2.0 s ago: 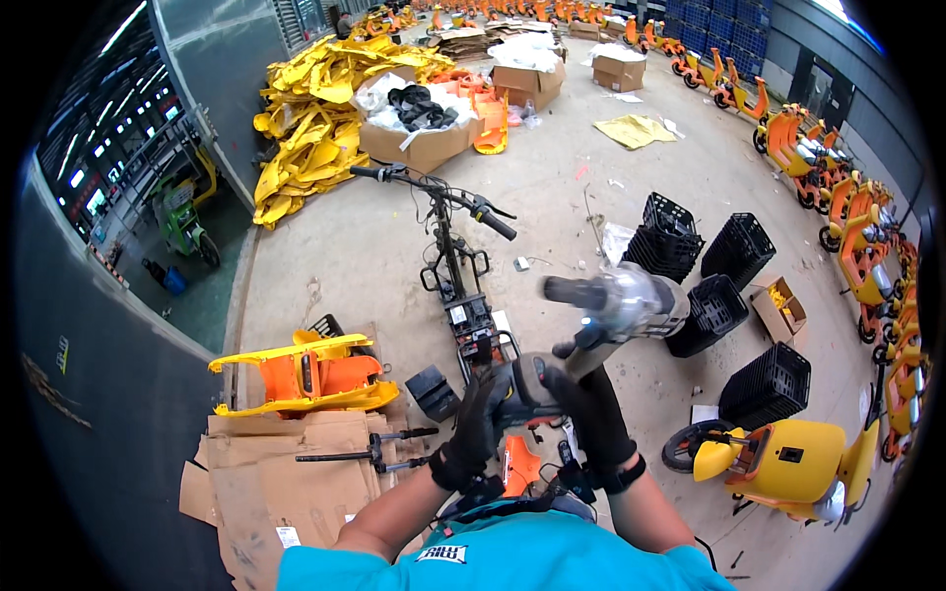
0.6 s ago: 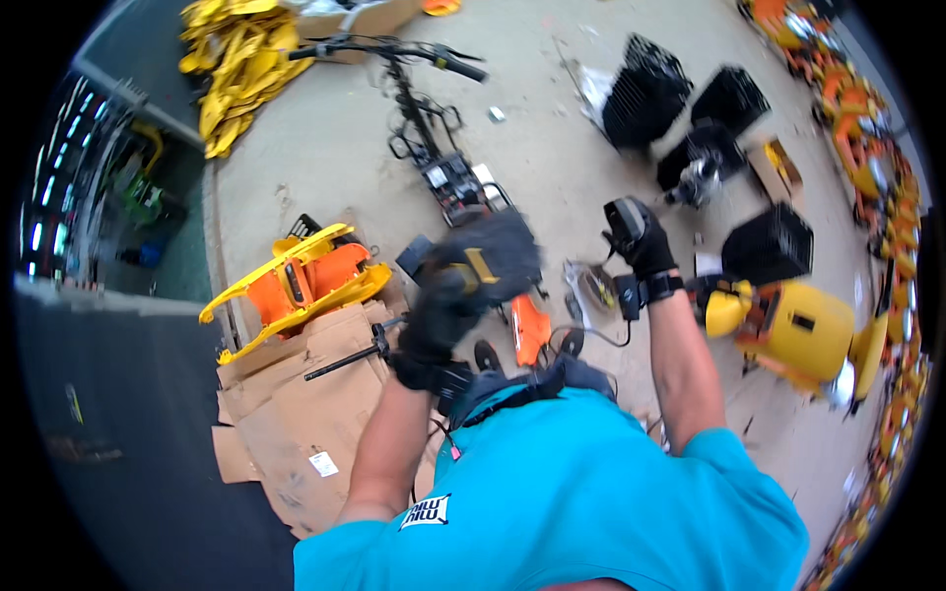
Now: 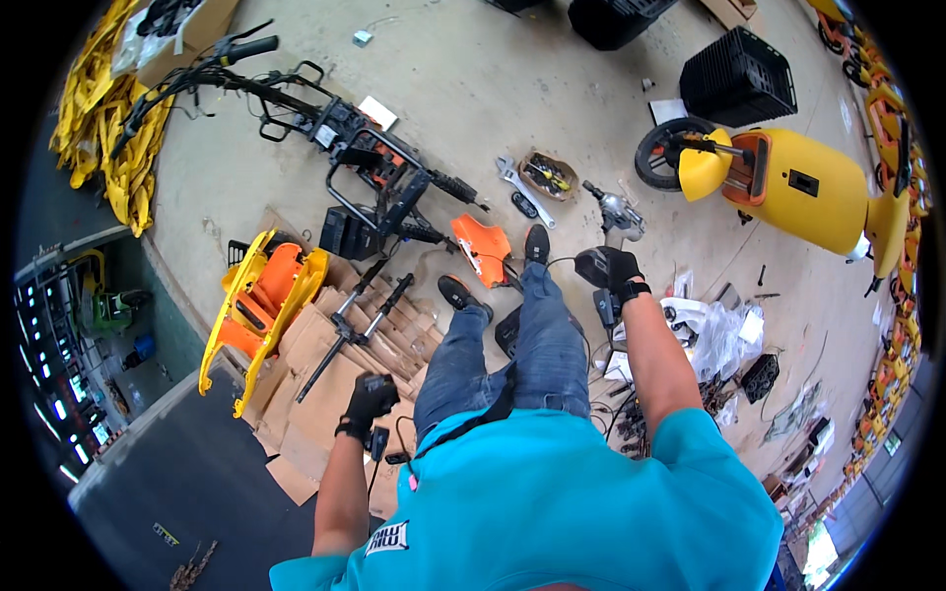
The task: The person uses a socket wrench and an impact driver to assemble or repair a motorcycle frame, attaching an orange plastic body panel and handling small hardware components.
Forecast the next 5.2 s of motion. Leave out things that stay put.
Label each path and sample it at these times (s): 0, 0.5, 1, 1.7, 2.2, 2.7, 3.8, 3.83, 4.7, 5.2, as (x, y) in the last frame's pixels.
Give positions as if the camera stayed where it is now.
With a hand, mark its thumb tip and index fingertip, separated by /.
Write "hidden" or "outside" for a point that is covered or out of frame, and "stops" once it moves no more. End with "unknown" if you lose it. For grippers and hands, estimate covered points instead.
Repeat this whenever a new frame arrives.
grey cordless impact wrench: (618, 220) (570, 188) (550, 178) stops
black and yellow battery pack: (381, 393) (411, 411) (428, 370) (381, 254) (376, 174) (355, 82) outside outside outside outside
left hand: (395, 395)/(391, 387) (418, 412)/(403, 399) (438, 371)/(418, 361) (398, 257)/(385, 241) (391, 165)/(389, 162) (363, 76)/(369, 76) outside outside outside outside
right hand: (583, 265)/(584, 257) (567, 211)/(562, 214) (542, 221)/(540, 215) (672, 178)/(667, 184) (671, 190)/(676, 202) outside unknown

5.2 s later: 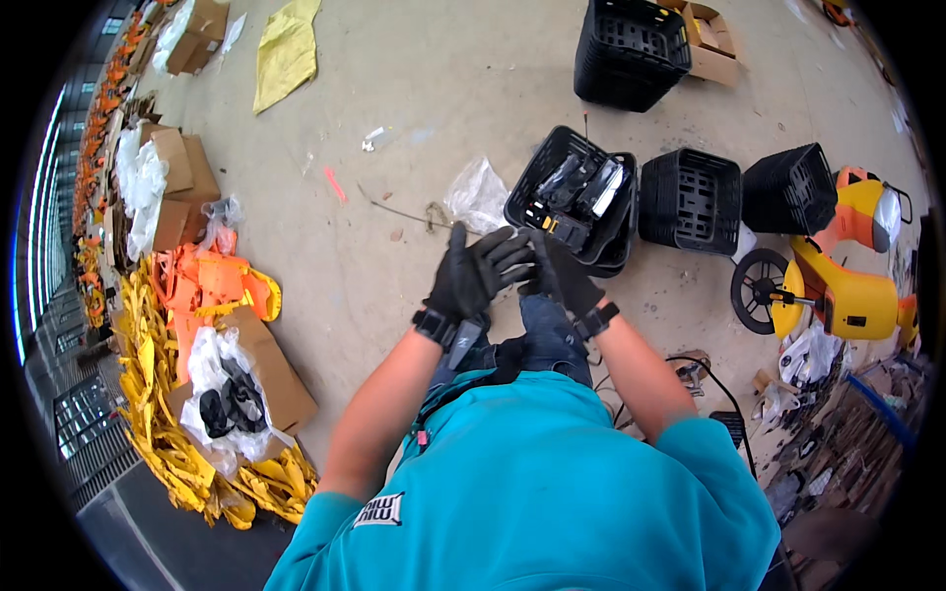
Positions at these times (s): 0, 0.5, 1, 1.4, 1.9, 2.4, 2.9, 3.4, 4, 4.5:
pair of black work gloves: hidden hidden (587, 282) (585, 329) (633, 306) (622, 197) (703, 380) (669, 369) (634, 395) (728, 272)
left hand: (459, 222)/(517, 229) (555, 246)/(559, 217) (505, 349)/(533, 341) (580, 364)/(596, 339) (657, 322)/(652, 316) (676, 221)/(665, 216) (752, 408)/(742, 410) (726, 384)/(710, 398) (675, 329)/(662, 327) (513, 342)/(502, 352)
right hand: (541, 241)/(532, 243) (560, 234)/(552, 227) (645, 315)/(642, 315) (634, 385)/(621, 352) (683, 366)/(672, 342) (703, 447)/(705, 419) (701, 432)/(724, 425) (697, 417)/(689, 415) (652, 407)/(654, 403) (733, 302)/(745, 293)

